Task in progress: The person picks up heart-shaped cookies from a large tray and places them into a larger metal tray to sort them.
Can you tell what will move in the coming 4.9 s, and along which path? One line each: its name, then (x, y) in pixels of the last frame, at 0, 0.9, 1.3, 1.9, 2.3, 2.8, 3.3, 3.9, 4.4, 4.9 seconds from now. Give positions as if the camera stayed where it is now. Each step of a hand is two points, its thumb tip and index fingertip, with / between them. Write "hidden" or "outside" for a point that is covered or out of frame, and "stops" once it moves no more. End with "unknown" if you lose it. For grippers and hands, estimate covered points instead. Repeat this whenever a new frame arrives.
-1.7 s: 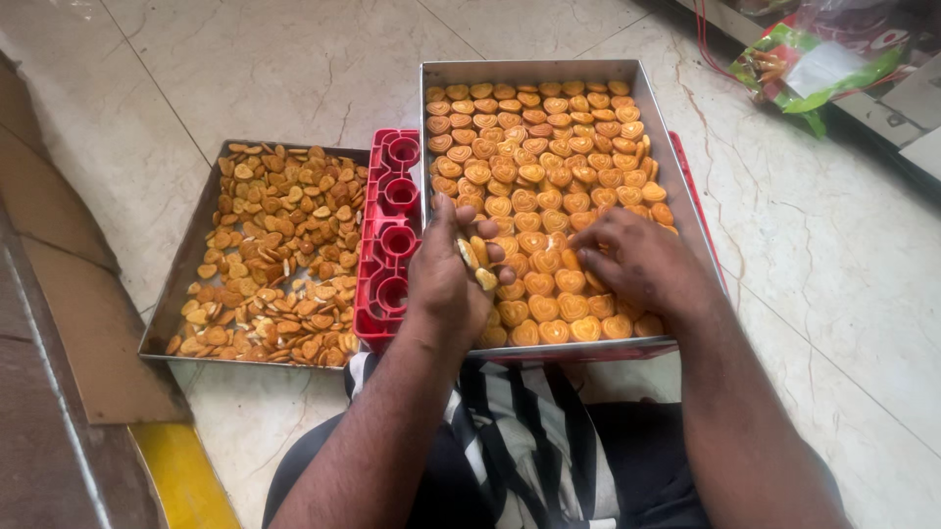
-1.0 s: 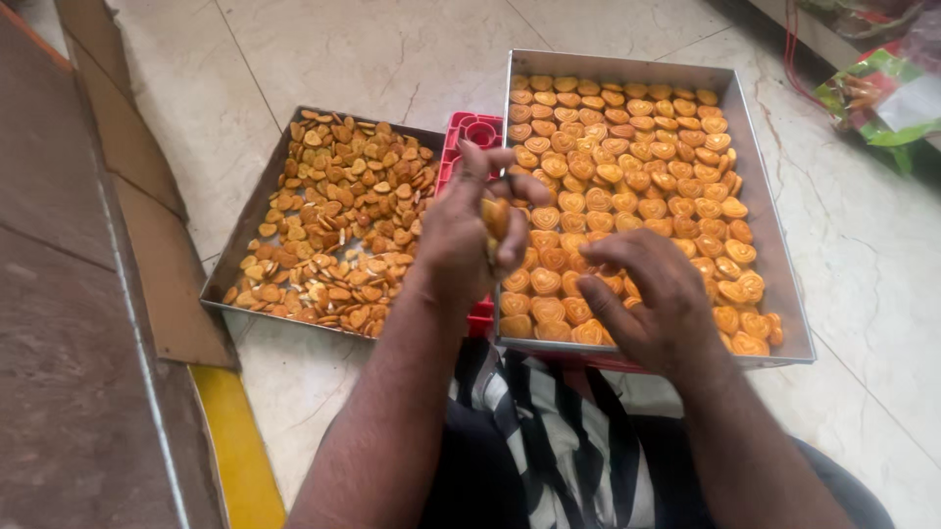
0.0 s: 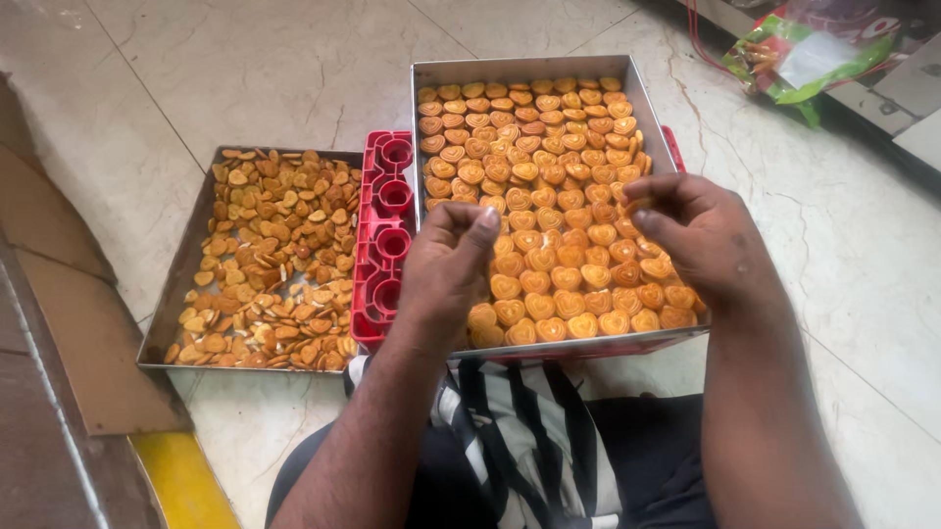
heart-shaped cookie: (638, 207) (600, 237) hidden hidden hidden hidden hidden hidden hidden hidden
handful of heart-shaped cookies: hidden hidden hidden hidden hidden hidden (308, 310) (220, 229) (552, 220) (554, 259)
left hand: (492, 214)/(487, 220) (391, 183)/(389, 194) (342, 176)/(342, 191) (287, 286)/(287, 284) (293, 286)/(266, 286) (351, 350)/(344, 310) (316, 300)/(306, 297) (200, 213)/(216, 216) (559, 196)/(556, 219) (600, 255)/(579, 268)
right hand: (638, 216)/(636, 192) (608, 235)/(606, 225) (602, 244)/(598, 237) (600, 230)/(599, 218) (590, 218)/(601, 207) (585, 225)/(598, 214) (589, 222)/(598, 210) (588, 224)/(597, 218) (598, 233)/(606, 216) (586, 270)/(591, 234)

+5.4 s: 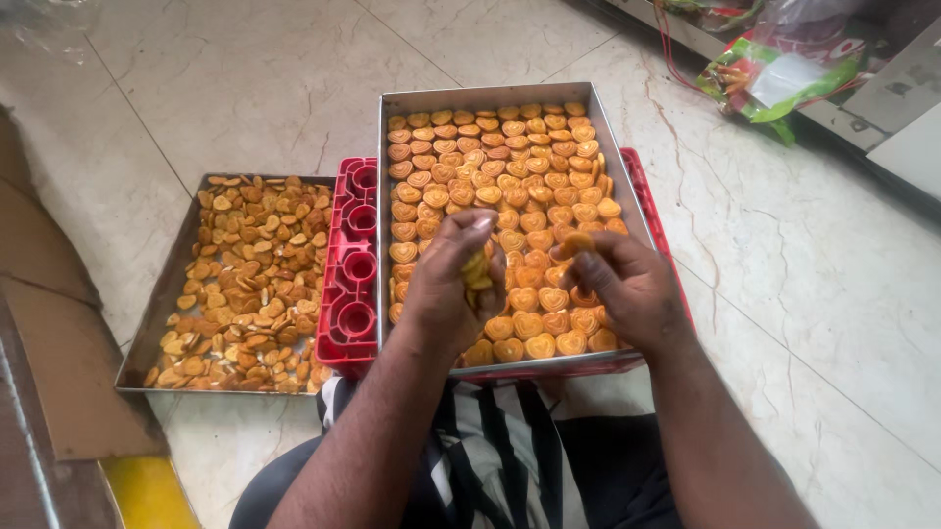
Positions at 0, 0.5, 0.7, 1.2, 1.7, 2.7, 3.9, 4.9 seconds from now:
handful of heart-shaped cookies: (476, 269) (474, 266) (479, 268) (488, 273) (490, 276) (497, 267) (517, 276) (548, 280)
heart-shaped cookie: (575, 245) (651, 205) (618, 227) hidden hidden hidden hidden hidden
left hand: (487, 224)/(493, 228) (466, 224)/(481, 228) (473, 227)/(483, 229) (488, 233)/(496, 234) (487, 229)/(501, 237) (468, 218)/(495, 240) (552, 271)/(539, 280) (535, 248)/(550, 265)
right hand: (575, 262)/(563, 252) (660, 204)/(666, 195) (616, 239)/(633, 230) (599, 253)/(600, 249) (590, 260)/(588, 255) (505, 308)/(517, 278) (573, 250)/(570, 260) (547, 293)/(549, 257)

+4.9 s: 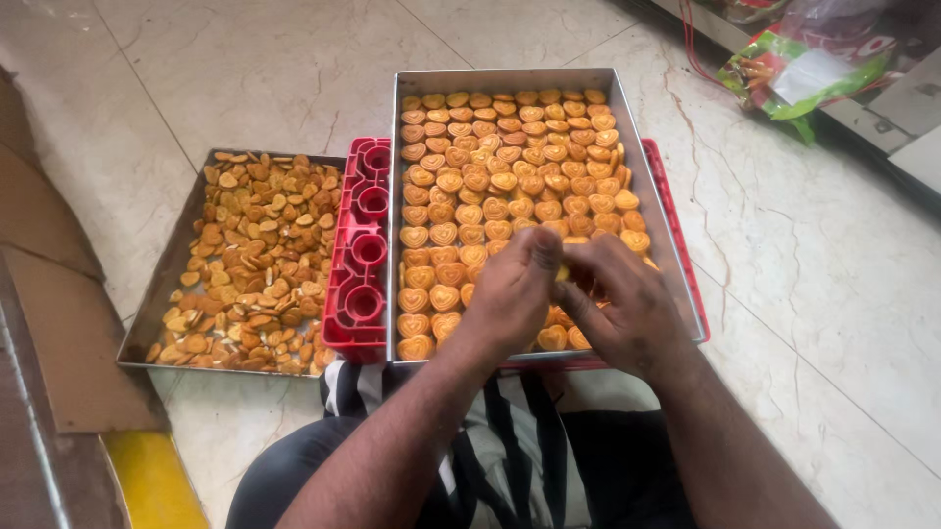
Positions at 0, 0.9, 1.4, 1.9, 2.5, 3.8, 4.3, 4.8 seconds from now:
handful of heart-shaped cookies: (559, 272) hidden hidden (502, 262) hidden (329, 225) (338, 219) (382, 230)
left hand: (548, 238)/(560, 257) (554, 239)/(546, 260) (554, 239)/(548, 261) (481, 203)/(510, 222) (419, 191)/(435, 213) (310, 181)/(321, 198) (291, 187)/(326, 190) (355, 194)/(371, 189)
right hand: (557, 285)/(561, 248) (642, 241)/(638, 214) (627, 260)/(623, 243) (627, 250)/(628, 231) (430, 291)/(440, 264) (417, 246)/(420, 238) (401, 239)/(410, 227) (403, 246)/(405, 227)

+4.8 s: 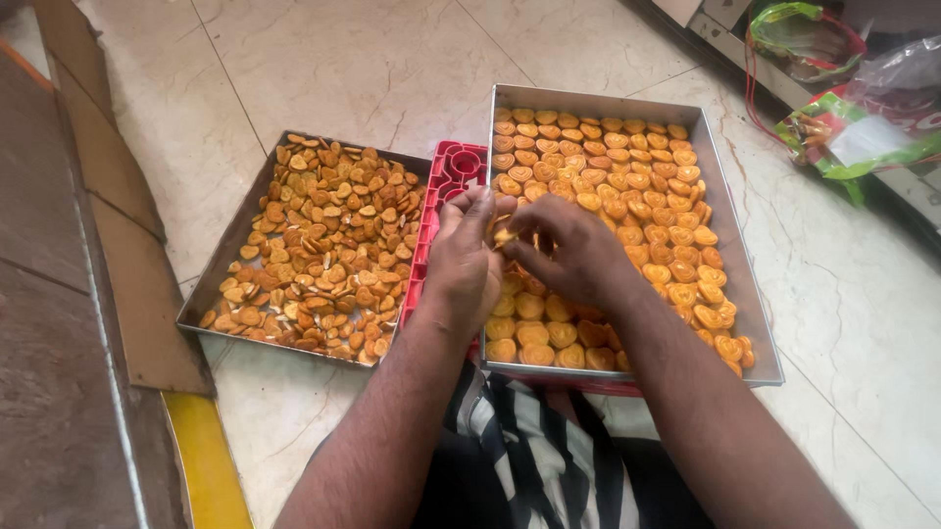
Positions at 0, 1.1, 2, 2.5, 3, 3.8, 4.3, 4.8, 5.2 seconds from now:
handful of heart-shaped cookies: (493, 232) (478, 219) (518, 224) hidden hidden (505, 222) hidden hidden hidden
heart-shaped cookie: (504, 237) (537, 257) hidden hidden hidden hidden hidden hidden hidden
heart-shaped cookie: hidden hidden (526, 221) (568, 209) (561, 246) (562, 260) hidden hidden hidden
left hand: (478, 193)/(487, 190) (440, 186)/(480, 189) (492, 196)/(505, 184) (506, 201)/(513, 197) (490, 195)/(501, 196) (484, 192)/(493, 191) (370, 311)/(353, 262) (403, 277)/(410, 239) (406, 272)/(398, 253)
right hand: (512, 251)/(516, 232) (545, 265)/(548, 248) (523, 236)/(527, 210) (574, 221)/(567, 205) (569, 246)/(563, 234) (567, 261)/(563, 251) (559, 217)/(568, 191) (547, 220)/(556, 198) (550, 216)/(561, 209)

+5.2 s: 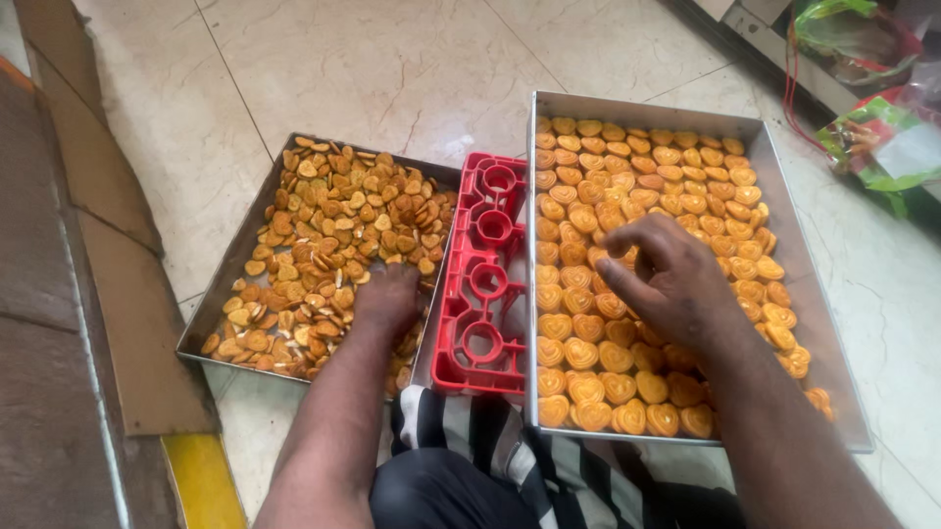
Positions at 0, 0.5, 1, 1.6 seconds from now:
handful of heart-shaped cookies: hidden (326, 246) (433, 235) (561, 253)
left hand: (420, 299)/(412, 277) (301, 214)/(305, 223) (393, 194)/(417, 206) (529, 203)/(541, 207)
right hand: (599, 265)/(609, 254) (608, 251)/(612, 250) (600, 256)/(602, 253) (568, 297)/(574, 273)

